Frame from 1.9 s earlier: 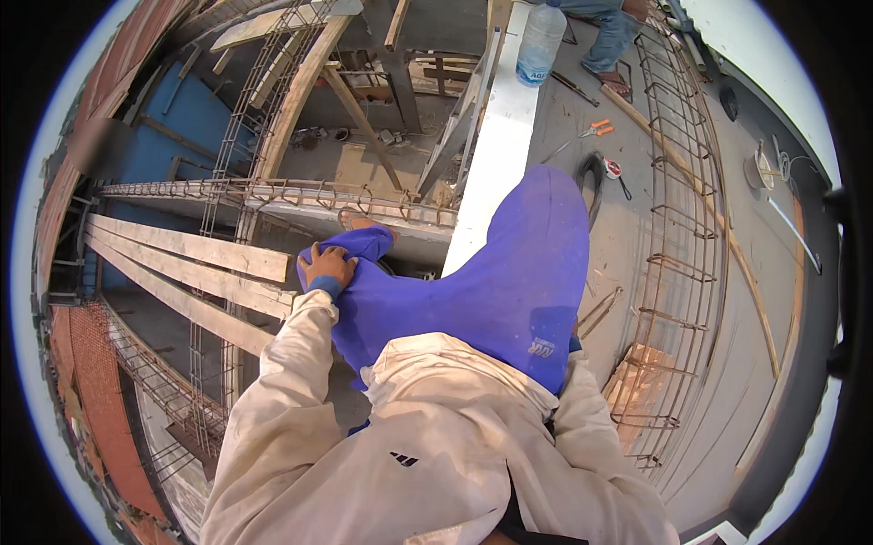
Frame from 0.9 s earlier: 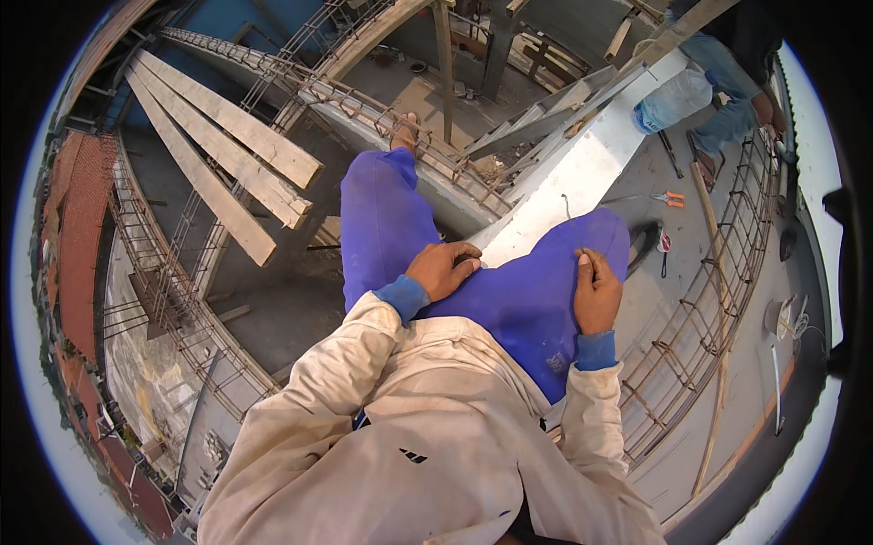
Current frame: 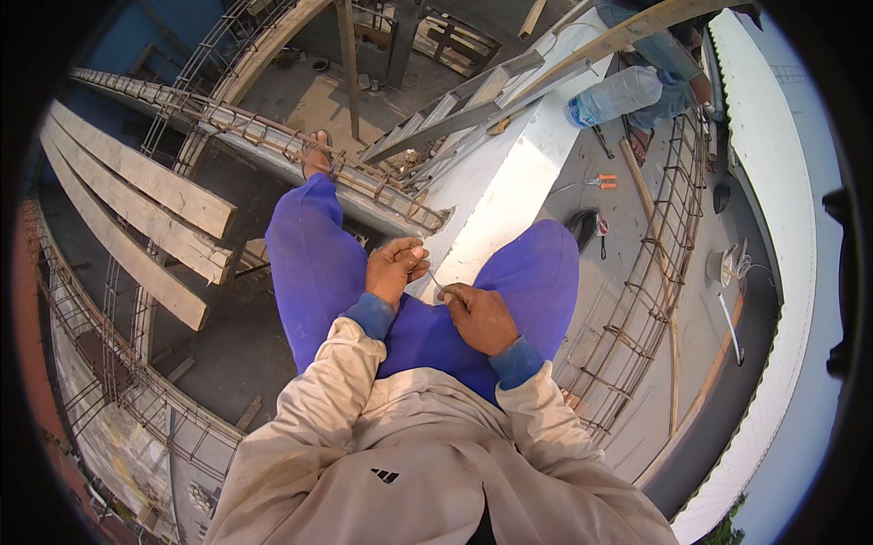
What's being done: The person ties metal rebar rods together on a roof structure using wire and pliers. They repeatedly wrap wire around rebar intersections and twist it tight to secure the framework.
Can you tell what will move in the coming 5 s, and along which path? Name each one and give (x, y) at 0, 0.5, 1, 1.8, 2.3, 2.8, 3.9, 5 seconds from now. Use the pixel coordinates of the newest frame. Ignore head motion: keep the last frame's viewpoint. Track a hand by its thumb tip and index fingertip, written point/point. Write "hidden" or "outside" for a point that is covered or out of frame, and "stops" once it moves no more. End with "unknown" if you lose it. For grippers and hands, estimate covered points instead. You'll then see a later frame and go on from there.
short piece of tie wire: (432, 277) (396, 260) (402, 262) (391, 258) (377, 260) (403, 269) (410, 211) (424, 225)
left hand: (418, 248)/(417, 244) (362, 211)/(365, 205) (375, 220)/(375, 219) (379, 218)/(375, 217) (363, 215)/(363, 222) (392, 234)/(393, 248) (404, 219)/(408, 222) (419, 236)/(422, 234)
right hand: (450, 298)/(444, 296) (423, 286)/(411, 286) (426, 290)/(414, 282) (404, 276)/(391, 283) (391, 276)/(381, 280) (407, 288)/(399, 291) (420, 200)/(422, 202) (427, 214)/(428, 219)

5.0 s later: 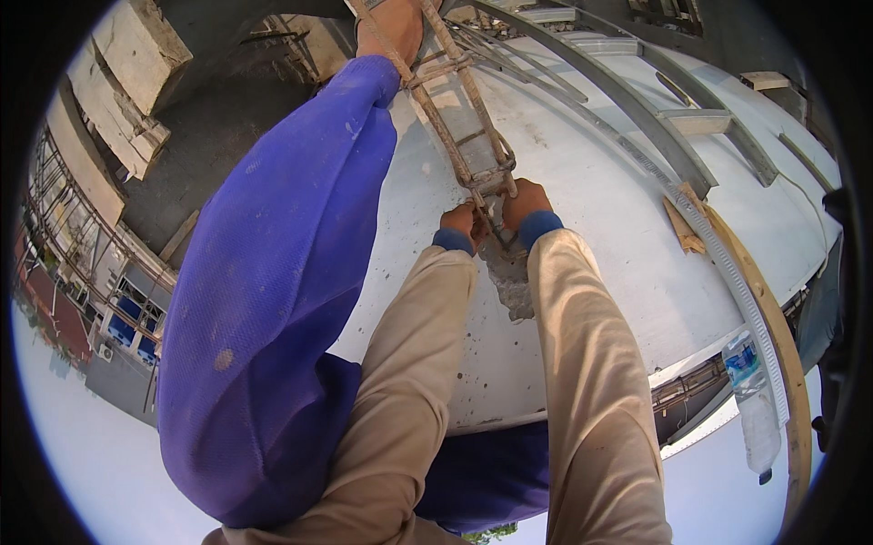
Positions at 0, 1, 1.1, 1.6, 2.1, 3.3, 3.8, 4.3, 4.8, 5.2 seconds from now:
short piece of tie wire: (491, 200) (461, 201) (461, 201) (463, 196) (465, 221) (453, 205) (456, 205) (451, 210) (446, 215) (452, 197)
left hand: (473, 206)/(480, 206) (466, 187)/(455, 185) (468, 186)/(458, 182) (467, 186)/(461, 186) (459, 199)/(477, 196) (452, 204)/(444, 208) (451, 196)/(450, 197) (455, 206)/(457, 197) (458, 200)/(453, 202) (462, 197)/(451, 202)
right hand: (507, 197)/(503, 199) (470, 214)/(473, 212) (469, 216)/(472, 212) (467, 214)/(469, 207) (456, 227)/(472, 222) (448, 232)/(460, 210) (456, 236)/(463, 215) (413, 204)/(423, 192) (450, 229)/(456, 220) (532, 211)/(510, 206)

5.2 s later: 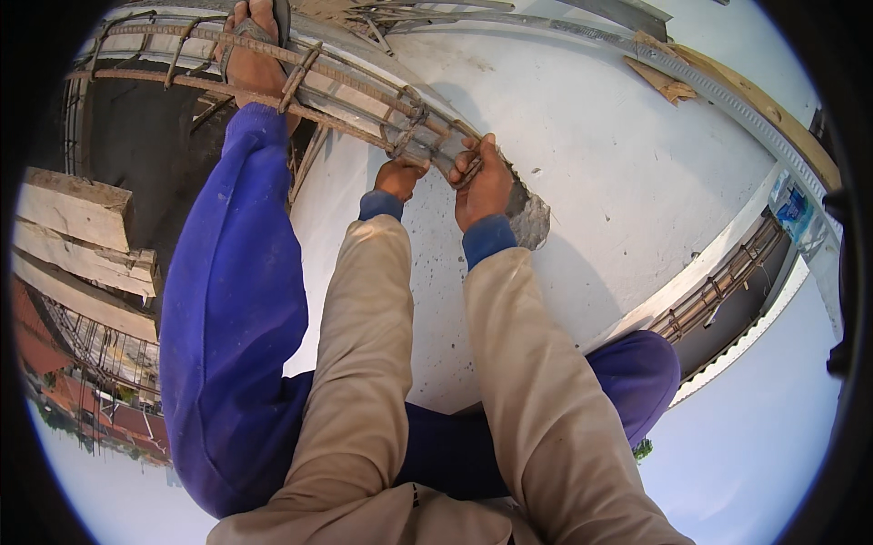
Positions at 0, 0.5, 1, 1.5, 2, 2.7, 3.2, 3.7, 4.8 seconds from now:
short piece of tie wire: (423, 165) (427, 175) hidden hidden hidden (413, 196) (414, 184) (424, 180) (416, 185)
long steel pincer pliers: hidden hidden hidden (635, 441) (548, 315) (718, 334) (438, 183) (441, 171) (482, 186)
left hand: (430, 161)/(423, 170) (427, 158)/(426, 169) (418, 145)/(403, 152) (350, 163)/(342, 153) (400, 299)/(389, 285) (460, 188)/(470, 185) (471, 165)/(484, 160) (499, 172)/(500, 170) (467, 166)/(483, 170)
right hand: (491, 141)/(468, 147) (490, 138)/(474, 154) (469, 156)/(486, 163) (662, 411)/(664, 391) (530, 306)/(537, 312) (691, 348)/(717, 308) (481, 174)/(489, 162) (477, 162)/(484, 155) (509, 188)/(522, 168)

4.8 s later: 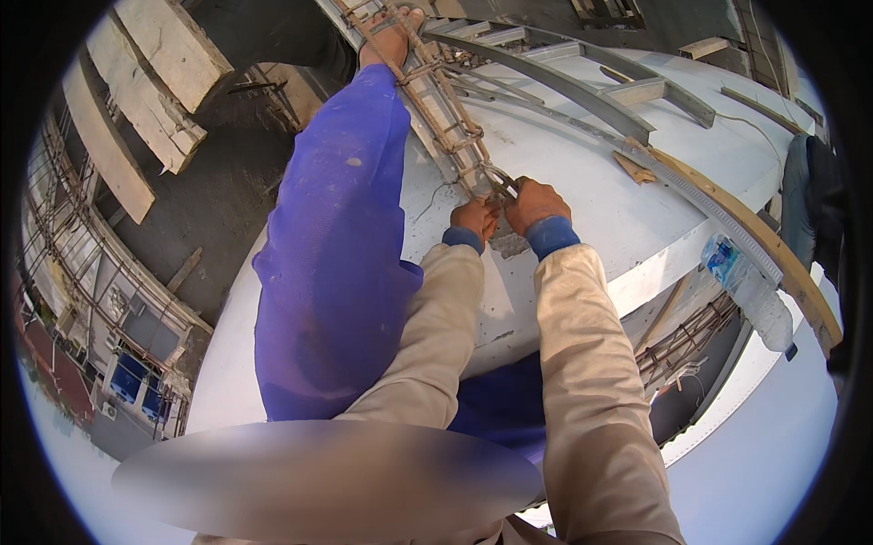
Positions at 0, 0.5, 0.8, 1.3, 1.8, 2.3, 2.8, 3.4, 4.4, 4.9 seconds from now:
short piece of tie wire: (436, 195) (438, 194) (439, 194) (417, 214) (427, 198) (436, 184) (439, 186) (436, 189) hidden hidden
long steel pincer pliers: (506, 187) (635, 256) (647, 259) (670, 352) (467, 352) (423, 233) (421, 210) (416, 210) (430, 208) (439, 219)
left hand: (479, 195)/(489, 202) (478, 160)/(471, 151) (466, 148)/(461, 141) (454, 191)/(450, 181) (425, 164)/(422, 167) (422, 193)/(424, 183) (433, 189)/(439, 190) (437, 194)/(430, 193) (453, 207)/(442, 213) (454, 211)/(452, 214)
right hand: (513, 207)/(525, 199) (591, 282)/(606, 270) (598, 280)/(617, 273) (641, 324)/(626, 297) (456, 299)/(434, 293) (400, 230)/(415, 231) (398, 215)/(403, 216) (389, 210)/(385, 218) (395, 209)/(385, 216) (421, 227)/(413, 231)

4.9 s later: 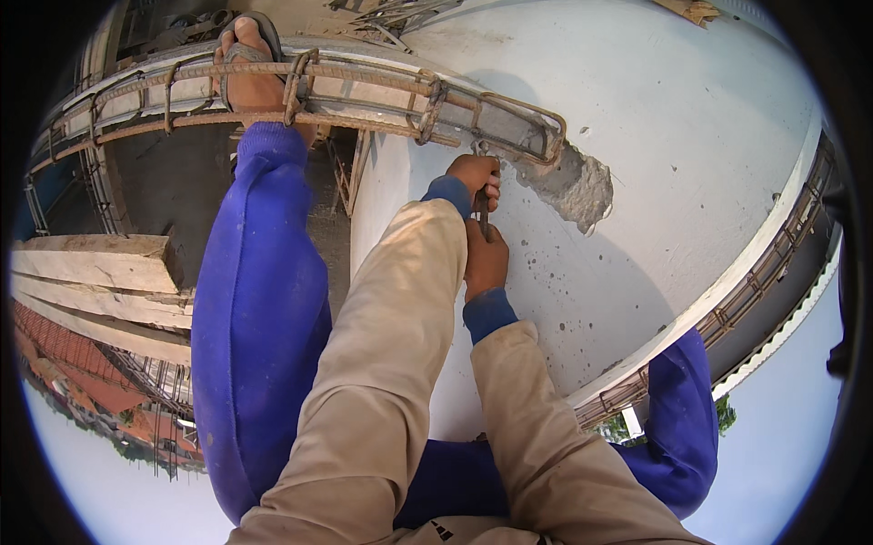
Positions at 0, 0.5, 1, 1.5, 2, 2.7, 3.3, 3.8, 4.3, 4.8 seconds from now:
short piece of tie wire: hidden hidden hidden hidden hidden (426, 359) (508, 465) (537, 494) (577, 543) (712, 490)
long steel pincer pliers: (482, 199) (454, 195) (451, 197) (444, 194) (428, 196) (464, 295) (745, 272) (715, 279) stops
left hand: (496, 168)/(495, 174) (493, 170)/(479, 186) (496, 174)/(480, 185) (487, 174)/(471, 180) (449, 195)/(426, 189) (408, 377)/(428, 335) (503, 479)/(510, 448) (537, 508)/(536, 492) outside/(567, 530) (578, 340)/(541, 302)
right hand: (466, 221)/(461, 228) (436, 215)/(428, 225) (430, 214)/(429, 228) (433, 216)/(416, 218) (404, 251)/(403, 242) (530, 406)/(507, 391) (740, 389)/(750, 375) (545, 495)/(524, 483) outside/(594, 531) (703, 499)/(698, 485)

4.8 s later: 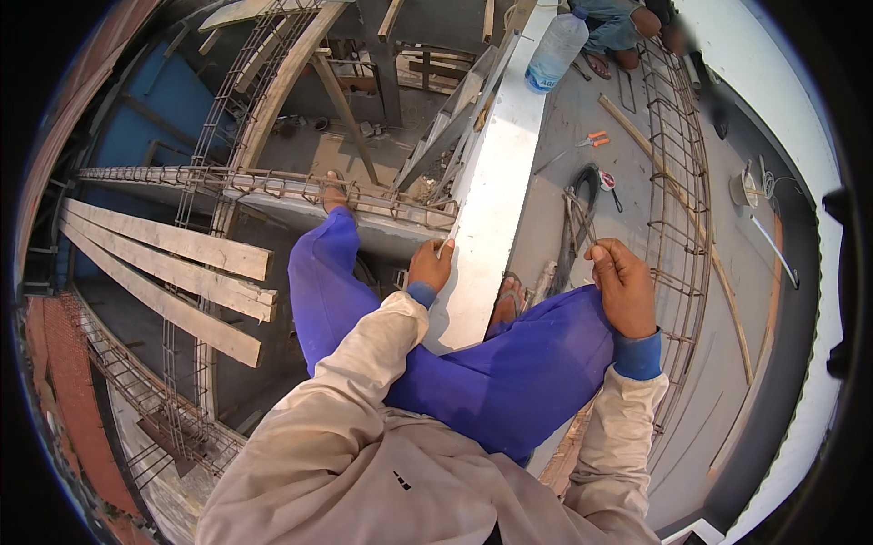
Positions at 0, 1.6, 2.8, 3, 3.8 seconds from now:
short piece of tie wire: (589, 234) (459, 115) (458, 111) (461, 111) (469, 123)
left hand: (449, 243)/(437, 246) (446, 221)/(446, 225) (383, 225)/(382, 237) (450, 223)/(440, 218) (450, 222)/(445, 221)
right hand: (596, 248)/(592, 258) (465, 121)/(474, 125) (464, 115)/(472, 121) (467, 117)/(476, 122) (474, 124)/(484, 127)

